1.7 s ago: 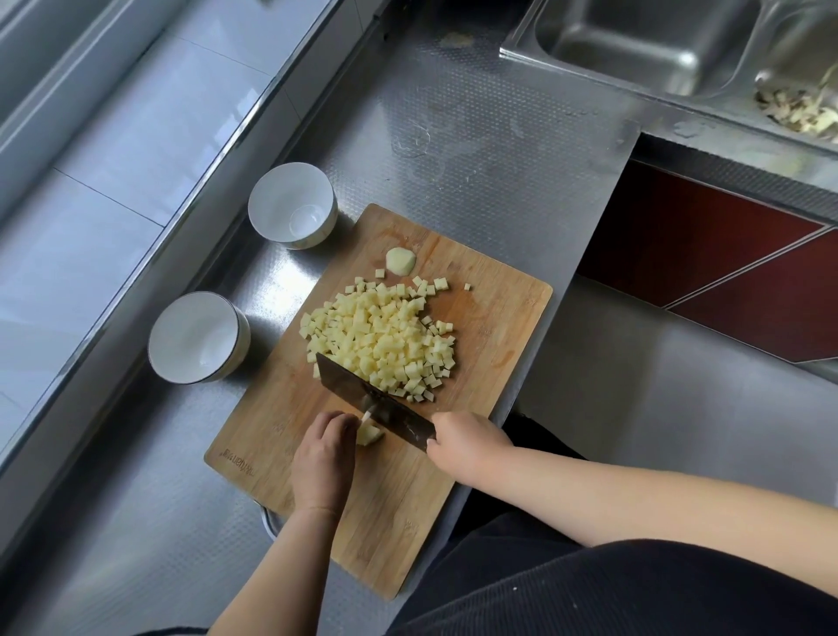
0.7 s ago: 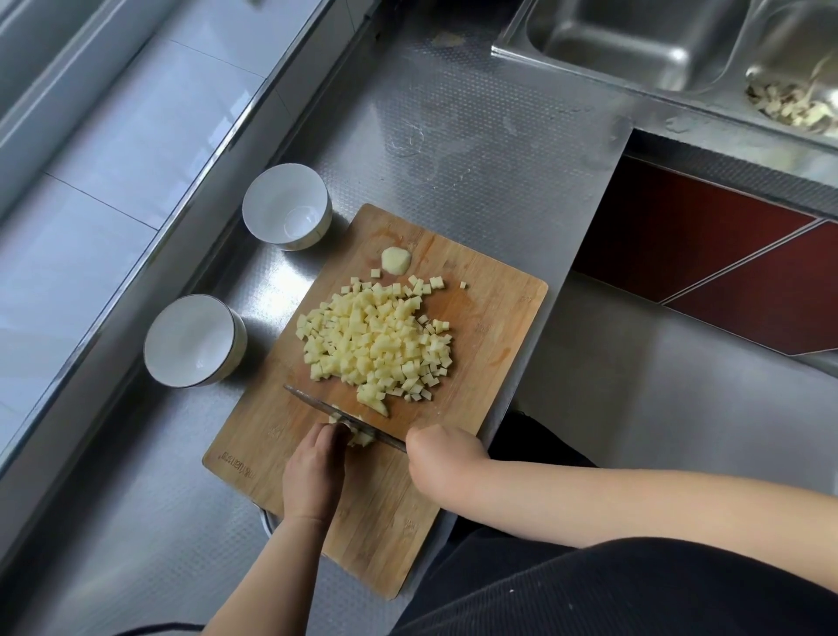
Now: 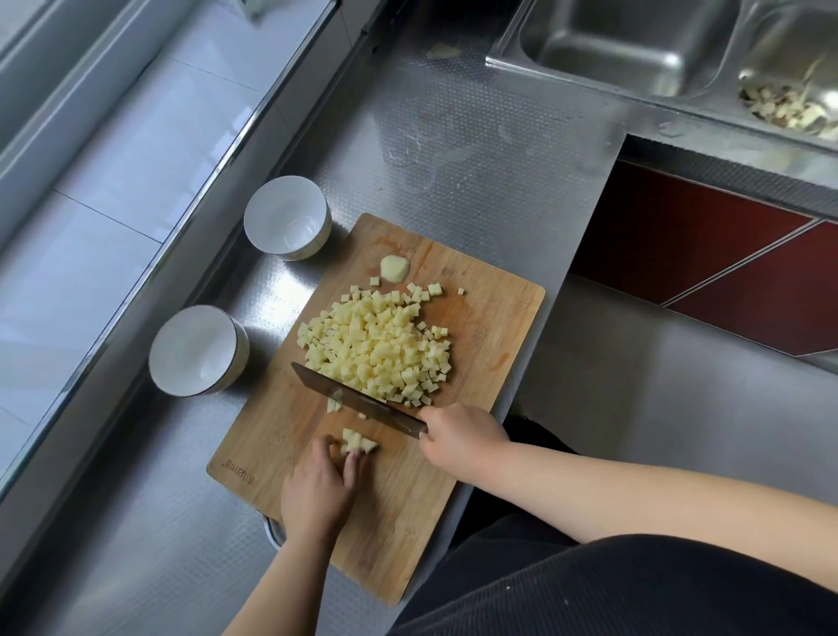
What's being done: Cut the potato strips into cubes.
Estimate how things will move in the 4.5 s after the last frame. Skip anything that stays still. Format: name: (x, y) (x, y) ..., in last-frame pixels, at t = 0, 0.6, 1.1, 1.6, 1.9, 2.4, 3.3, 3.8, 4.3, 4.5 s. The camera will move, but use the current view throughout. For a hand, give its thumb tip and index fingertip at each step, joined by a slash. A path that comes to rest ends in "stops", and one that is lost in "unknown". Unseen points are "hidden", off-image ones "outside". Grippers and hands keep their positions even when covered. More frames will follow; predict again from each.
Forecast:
cleaver with wooden handle: (364, 403) (356, 427) (375, 396) (407, 325) (416, 307) (459, 325) (467, 311) (460, 314) (461, 263) (455, 219)
pile of potato cubes: (376, 345) (376, 345) (376, 345) (376, 345) (376, 345) (375, 316) (424, 274) stops
left hand: (356, 446)/(334, 441) (307, 459)/(304, 450) (342, 430)/(327, 407) (341, 385)/(334, 378) (291, 318)/(289, 318) (464, 325)/(446, 315) (430, 270)/(429, 259) (408, 305)/(408, 302) (345, 284)/(349, 264) (387, 272)/(371, 251)
right hand: (422, 424)/(431, 430) (416, 448)/(422, 452) (429, 417)/(434, 420) (451, 360)/(461, 369) (475, 331)/(465, 304) (501, 345)/(473, 314) (523, 257)/(492, 259) (504, 267)/(491, 267) (528, 245)/(517, 242) (516, 231)/(512, 223)

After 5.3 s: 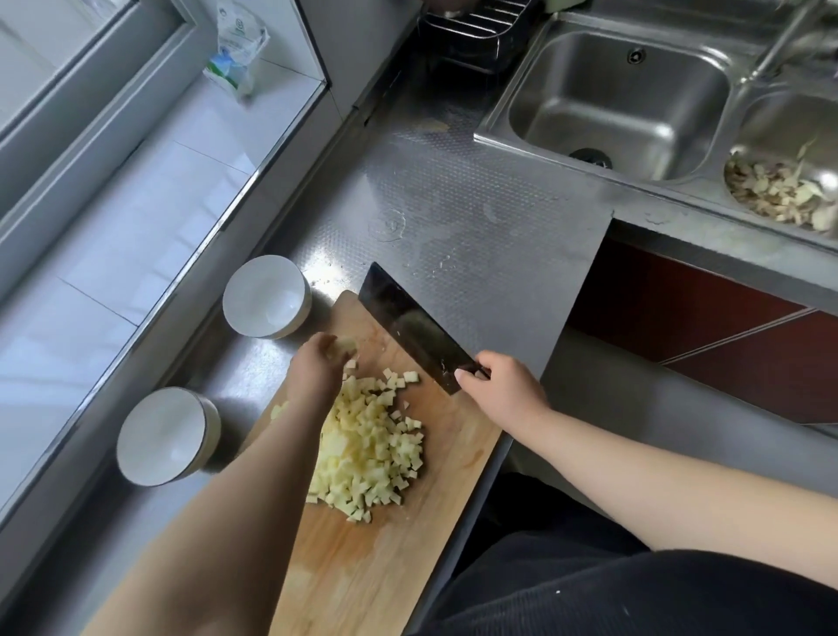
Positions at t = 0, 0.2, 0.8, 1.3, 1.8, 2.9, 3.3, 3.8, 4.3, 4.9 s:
cleaver with wooden handle: (422, 333) (381, 380) (341, 503) (345, 473) (336, 485) (332, 509) (338, 496) (333, 511) (341, 502) (335, 516)
round potato slice: (343, 348) (262, 354) (245, 407) (258, 454) (344, 508) (345, 502) (348, 502) (348, 506) stops
pile of potato cubes: (363, 443) (363, 443) (323, 456) (327, 437) (339, 440) stops
left hand: (350, 345)/(335, 339) (264, 357)/(255, 357) (242, 415)/(239, 409) (256, 463)/(244, 451) (340, 511)/(338, 496) (339, 526)/(339, 503) (339, 535)/(343, 517) (342, 544)/(342, 517) (343, 540)/(339, 528) (334, 542)/(331, 532)
right hand: (459, 368)/(475, 385) (421, 405)/(436, 416) (385, 496)/(404, 493) (388, 464)/(408, 461) (388, 478)/(403, 475) (409, 501)/(406, 503) (410, 501)/(417, 502) (419, 505)/(416, 509) (396, 505)/(415, 503) (418, 511)/(417, 513)

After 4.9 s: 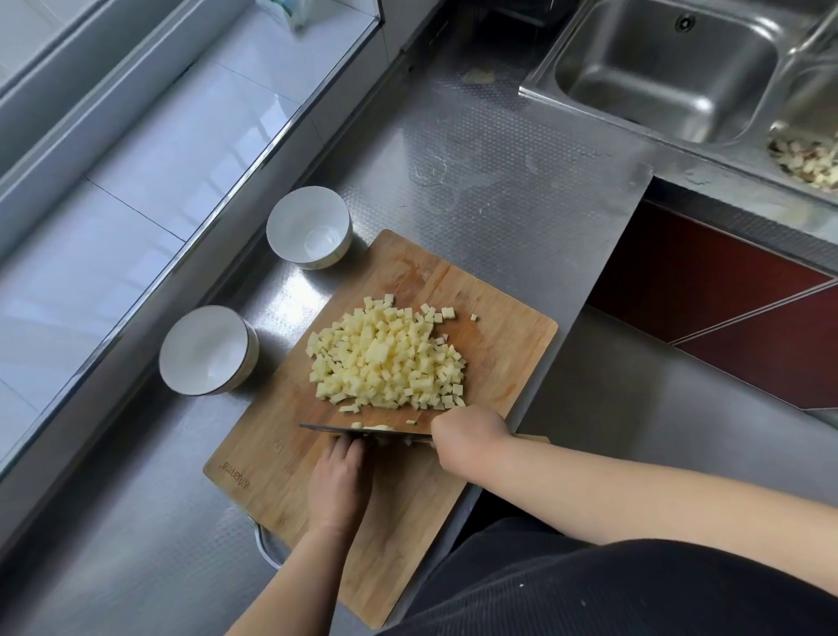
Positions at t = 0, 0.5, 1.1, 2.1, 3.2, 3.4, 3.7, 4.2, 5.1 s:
cleaver with wooden handle: (373, 431) (373, 433) (387, 443) (385, 401) (378, 425) (374, 423) (369, 430) (376, 422) (378, 416)
left hand: (366, 462)/(364, 452) (273, 360)/(297, 371) (400, 397)/(382, 442) (269, 388)/(272, 392) (382, 448)/(354, 425) (379, 449)/(376, 435) (364, 445)/(363, 425) (360, 447)/(365, 429) (366, 448)/(366, 441)
right hand: (454, 431)/(451, 435) (448, 429)/(450, 431) (451, 426)/(447, 429) (435, 418)/(450, 416) (441, 425)/(443, 421) (437, 425)/(437, 420) (437, 427)/(437, 426) (451, 435)/(450, 436) (428, 437)/(445, 439)

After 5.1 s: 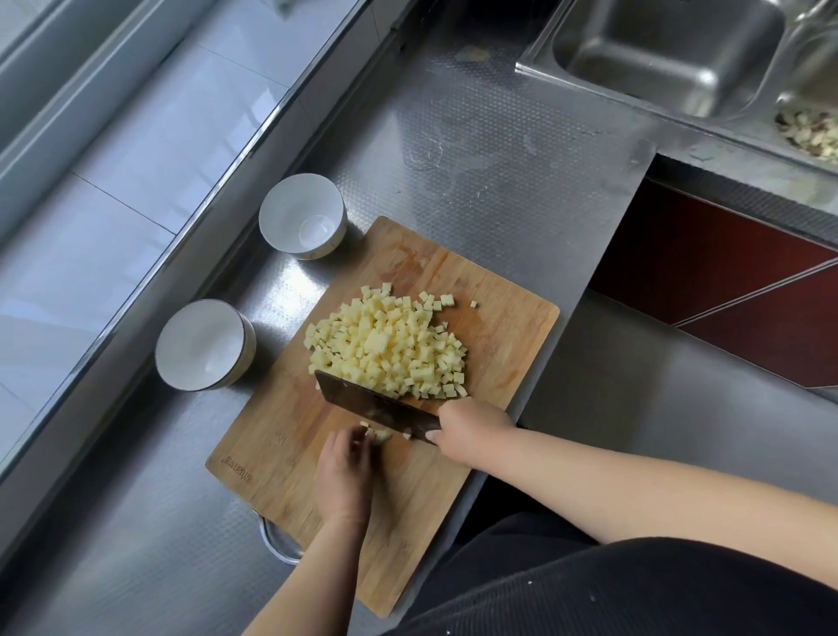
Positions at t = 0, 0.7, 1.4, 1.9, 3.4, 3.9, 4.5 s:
cleaver with wooden handle: (380, 407) (369, 428) (379, 359) (391, 355) (430, 207) (453, 212) (504, 244)
white bowl: (302, 216) (302, 216) (302, 216) (302, 216) (302, 187) (330, 155) (386, 198)
left hand: (368, 439)/(368, 432) (364, 444)/(366, 436) (400, 416)/(396, 398) (280, 381)/(285, 373) (302, 243)/(312, 250) (312, 236)/(323, 237) (345, 273)/(359, 286)
right hand: (430, 427)/(448, 428) (439, 439)/(443, 445) (421, 389)/(438, 394) (470, 365)/(460, 340) (472, 225)/(482, 221) (488, 236)/(498, 238) (524, 271)/(536, 294)

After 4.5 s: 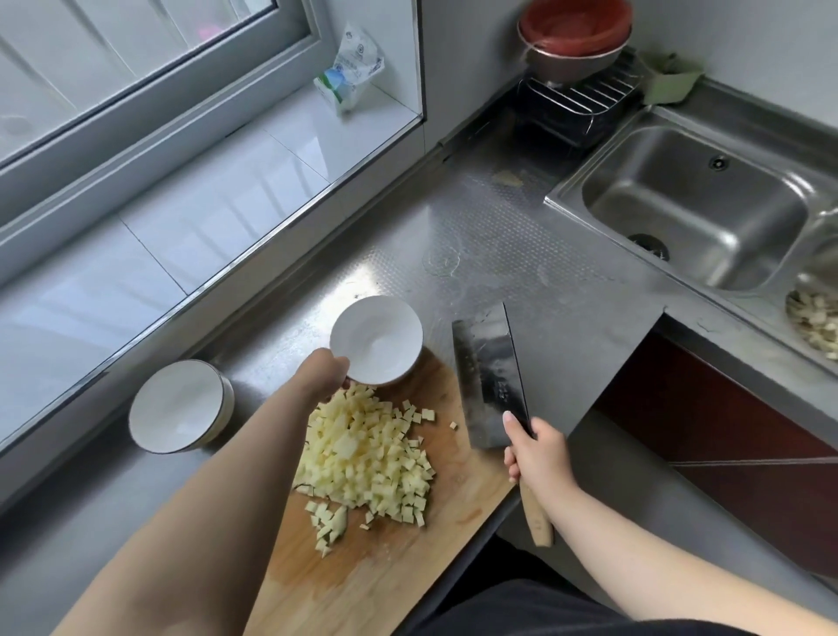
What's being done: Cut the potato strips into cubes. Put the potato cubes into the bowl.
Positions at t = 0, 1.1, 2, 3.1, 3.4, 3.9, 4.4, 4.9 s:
cleaver with wooden handle: (492, 380) (461, 466) (435, 493) (423, 418) (420, 391) (430, 381) (425, 389) (422, 374)
white bowl: (376, 340) (364, 364) stops
pile of potato cubes: (364, 459) (364, 459) (339, 459) (352, 467) stops
scoop of potato cubes: hidden hidden (421, 470) (403, 411) (407, 396) (421, 388) (414, 397) (408, 388)
left hand: (334, 369)/(343, 385) (356, 447)/(352, 421) (356, 467)/(366, 433) (394, 366)/(399, 345) (418, 351)/(416, 342) (380, 342)/(377, 343) (396, 337)/(399, 333) (427, 339)/(426, 321)
right hand: (506, 413)/(513, 440) (478, 502)/(476, 522) (434, 534)/(446, 532) (430, 445)/(428, 463) (430, 411)/(429, 434) (446, 405)/(445, 428) (439, 411)/(438, 434) (433, 389)/(432, 408)

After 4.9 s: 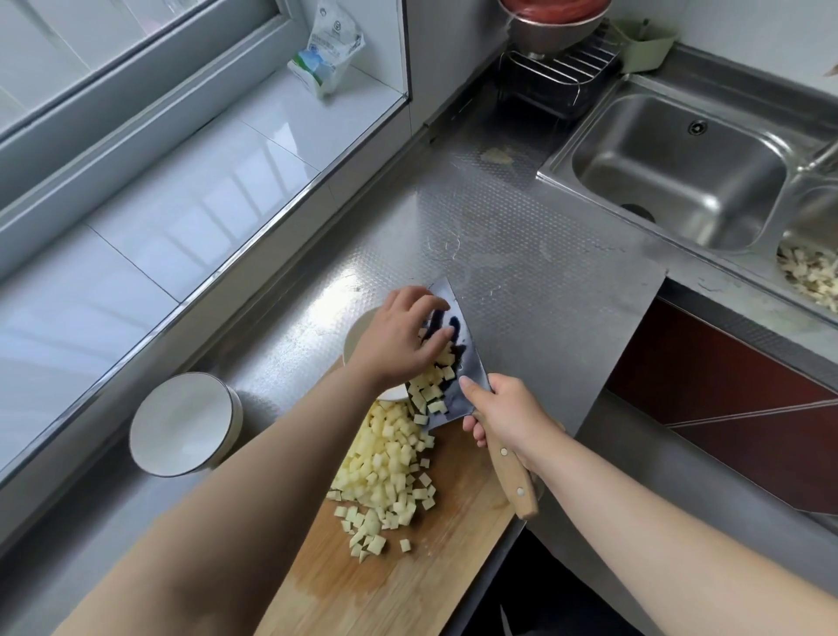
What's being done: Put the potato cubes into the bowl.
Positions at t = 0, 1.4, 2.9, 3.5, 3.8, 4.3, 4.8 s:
cleaver with wooden handle: (448, 361) (425, 286) (462, 464) (429, 480) (443, 487) (463, 486) (466, 449)
scoop of potato cubes: (431, 378) hidden (397, 363) stops
scoop of potato cubes: hidden hidden hidden hidden (413, 472) (433, 476) (436, 443)
left hand: (450, 325)/(445, 306) (429, 327)/(422, 323) (378, 418)/(363, 389) (369, 417)/(358, 391) (347, 427)/(349, 403) (313, 408)/(327, 402) (362, 352)/(368, 343)
right hand: (463, 375)/(461, 395) (454, 323)/(451, 356) (481, 501)/(483, 527) (417, 518)/(408, 526) (438, 527)/(435, 525) (467, 530)/(460, 537) (473, 492)/(464, 502)

